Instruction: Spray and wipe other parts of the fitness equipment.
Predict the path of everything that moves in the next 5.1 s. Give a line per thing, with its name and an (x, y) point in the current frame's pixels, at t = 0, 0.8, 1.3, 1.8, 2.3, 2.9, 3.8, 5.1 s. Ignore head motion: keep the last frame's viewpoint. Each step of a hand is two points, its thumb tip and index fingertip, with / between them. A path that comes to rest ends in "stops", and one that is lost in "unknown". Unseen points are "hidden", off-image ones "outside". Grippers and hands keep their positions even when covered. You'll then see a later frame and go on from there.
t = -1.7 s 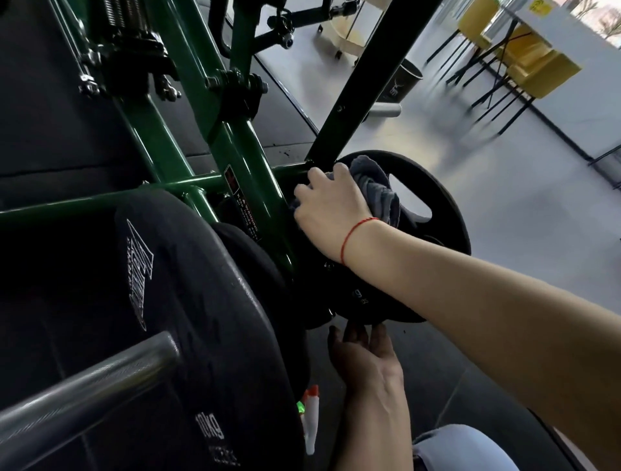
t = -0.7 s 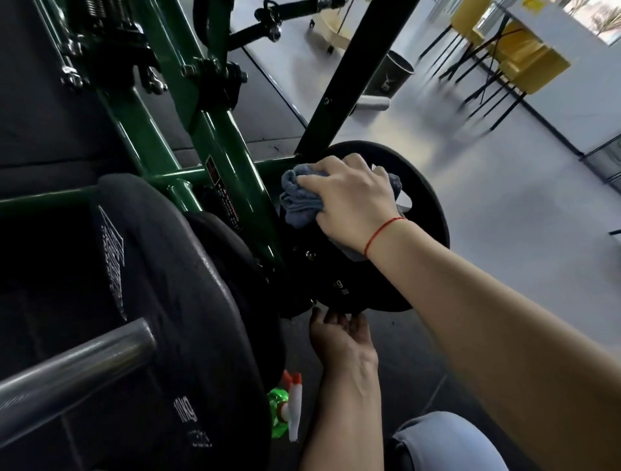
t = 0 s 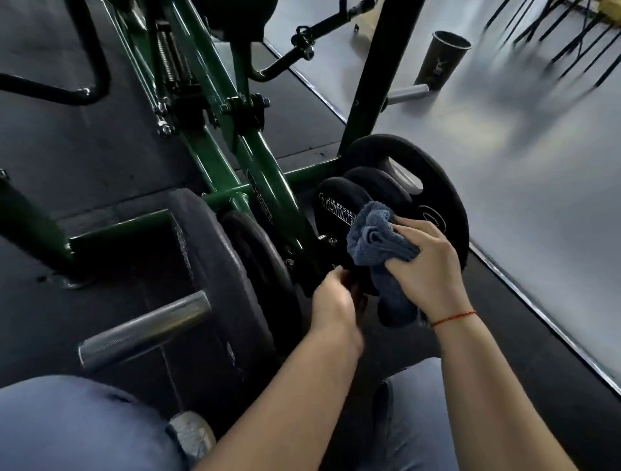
blue-grey cleaning cloth: (380, 251) (282, 196) (271, 170) (281, 158) (260, 173) (288, 166) (260, 168) (310, 281)
left hand: (344, 268)/(361, 269) (230, 203)/(224, 179) (229, 199)/(229, 187) (228, 200)/(217, 176) (226, 202)/(207, 174) (212, 210)/(177, 172) (227, 197)/(217, 174) (244, 211)/(246, 231)
right hand: (388, 255)/(382, 222) (284, 220)/(297, 189) (264, 170)/(291, 170) (286, 135)/(304, 135) (261, 205)/(255, 164) (248, 211)/(234, 214) (264, 195)/(256, 145) (299, 261)/(292, 247)

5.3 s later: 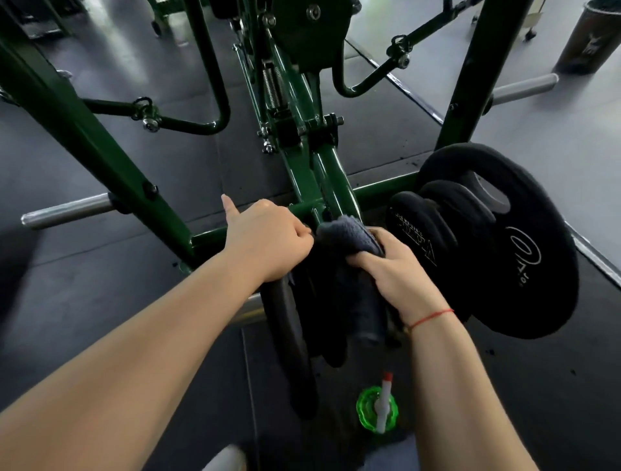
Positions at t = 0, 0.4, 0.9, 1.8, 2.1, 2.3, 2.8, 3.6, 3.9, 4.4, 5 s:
blue-grey cleaning cloth: (354, 277) (342, 272) (367, 373) (346, 292) (361, 334) (367, 375) (357, 358) (352, 324) (383, 367) (362, 373) (355, 316)
left hand: (299, 227)/(303, 245) (291, 228)/(300, 244) (292, 220)/(280, 247) (291, 226)/(306, 241) (297, 231)/(318, 236) (295, 233)/(317, 237) (296, 231)/(317, 233) (296, 238)/(321, 242) (298, 237)/(321, 242) (296, 237)/(320, 240) (299, 232)/(306, 246)
right hand: (346, 261)/(345, 236) (324, 266)/(328, 243) (346, 330)/(355, 321) (342, 255)/(345, 250) (356, 298)/(356, 305) (353, 332)/(356, 334) (350, 305)/(358, 321) (352, 288)/(347, 283) (370, 332)/(370, 328) (343, 322)/(344, 326) (340, 281)/(341, 270)

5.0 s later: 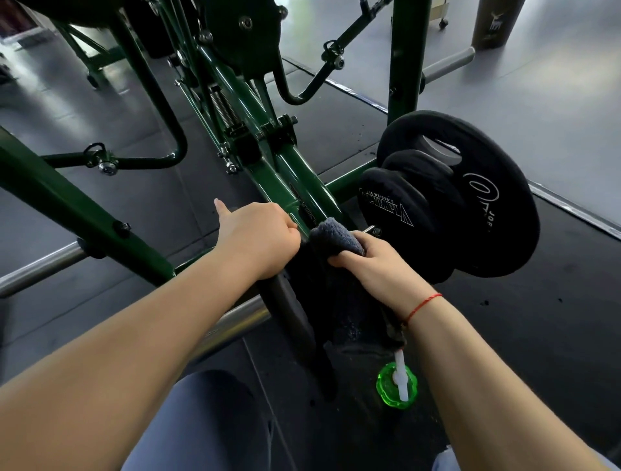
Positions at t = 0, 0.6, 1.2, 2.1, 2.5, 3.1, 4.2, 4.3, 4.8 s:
blue-grey cleaning cloth: (351, 286) (359, 352) (367, 323) (384, 320) (444, 320) (463, 370) (423, 292) (428, 293) (442, 314)
green spray bottle: (397, 384) (397, 384) (397, 384) (397, 384) (397, 384) (404, 382) (419, 429) (421, 436) (415, 449)
left hand: (280, 221)/(290, 235) (285, 223)/(288, 242) (282, 219)/(302, 206) (290, 240)/(310, 219) (393, 344)/(396, 302) (420, 399)/(388, 333) (423, 387)/(387, 382) (421, 390)/(384, 378) (409, 418)/(389, 398)
right hand: (329, 257)/(327, 248) (347, 312)/(344, 313) (339, 279)/(348, 291) (357, 286)/(351, 282) (421, 275)/(425, 271) (431, 344)/(453, 306) (392, 270)/(409, 251) (396, 271)/(413, 250) (408, 293)/(423, 262)

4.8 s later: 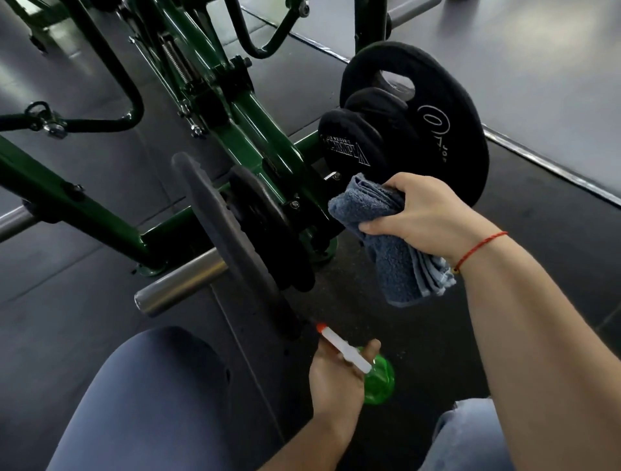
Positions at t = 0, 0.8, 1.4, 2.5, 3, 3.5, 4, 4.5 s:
blue-grey cleaning cloth: (391, 243) (393, 314) (354, 326) (280, 269) (302, 299) (306, 309) (266, 247) (285, 289)
green spray bottle: (373, 374) (355, 342) hidden (322, 343) stops
large black 10 kg weight plate: (233, 248) (233, 248) (236, 251) (245, 267) (243, 253) (247, 251) (243, 257) (249, 252)
left hand: (368, 349)/(350, 333) (368, 332)/(332, 318) (326, 367)/(322, 359) (195, 168)/(184, 128) (198, 172)/(181, 130) (202, 145)/(199, 131) (200, 170)/(211, 139) (187, 141)/(187, 140)
right hand: (358, 224)/(374, 195) (358, 291)/(360, 260) (314, 289)/(324, 290) (238, 220)/(253, 231) (299, 274)/(279, 269) (298, 279)/(285, 271) (250, 210)/(238, 193) (270, 250)/(261, 242)

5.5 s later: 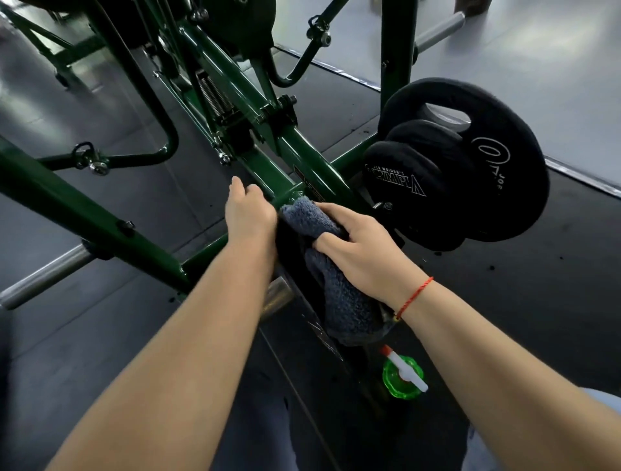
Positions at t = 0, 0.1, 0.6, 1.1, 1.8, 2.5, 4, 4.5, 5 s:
blue-grey cleaning cloth: (338, 277) (343, 281) (353, 285) (334, 281) (333, 264) (371, 323) (387, 327) (392, 378) (382, 397)
large black 10 kg weight plate: (296, 286) (297, 285) (324, 305) (308, 297) (321, 303) (301, 282) (292, 282) stops
left hand: (250, 186)/(238, 183) (244, 204)/(247, 200) (285, 220)/(249, 199) (254, 205)/(257, 191) (273, 215)/(235, 209) (244, 177)/(255, 193) (274, 189)/(274, 177) (281, 189)/(300, 171) (277, 188)/(296, 188)
right hand: (317, 238)/(300, 207) (323, 243)/(303, 216) (340, 243)/(326, 229) (320, 246)/(305, 207) (327, 237)/(315, 210) (358, 296)/(342, 271) (374, 304)/(351, 291) (385, 335)/(365, 323) (378, 346)/(375, 332)

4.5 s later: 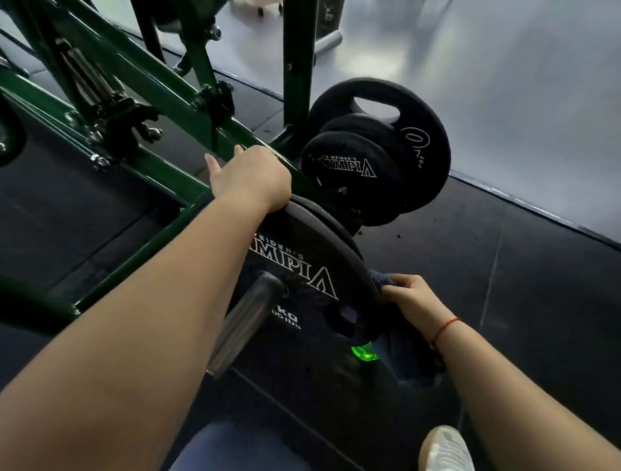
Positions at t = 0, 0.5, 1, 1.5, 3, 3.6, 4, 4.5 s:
blue-grey cleaning cloth: (400, 330) (408, 345) (371, 268) (263, 306) (232, 241) (255, 230) (274, 219) (245, 185)
left hand: (259, 178)/(267, 160) (259, 177)/(271, 177) (287, 248)/(296, 212) (275, 267)/(252, 246) (234, 226)/(194, 235) (260, 232)/(203, 213) (274, 235)/(231, 199) (225, 178)/(207, 124)
right hand: (381, 299)/(364, 292) (397, 302)/(382, 295) (339, 228)/(379, 177) (281, 223)/(260, 217) (349, 247)/(342, 218) (350, 243)/(343, 215) (348, 243)/(342, 213) (345, 276)/(344, 263)

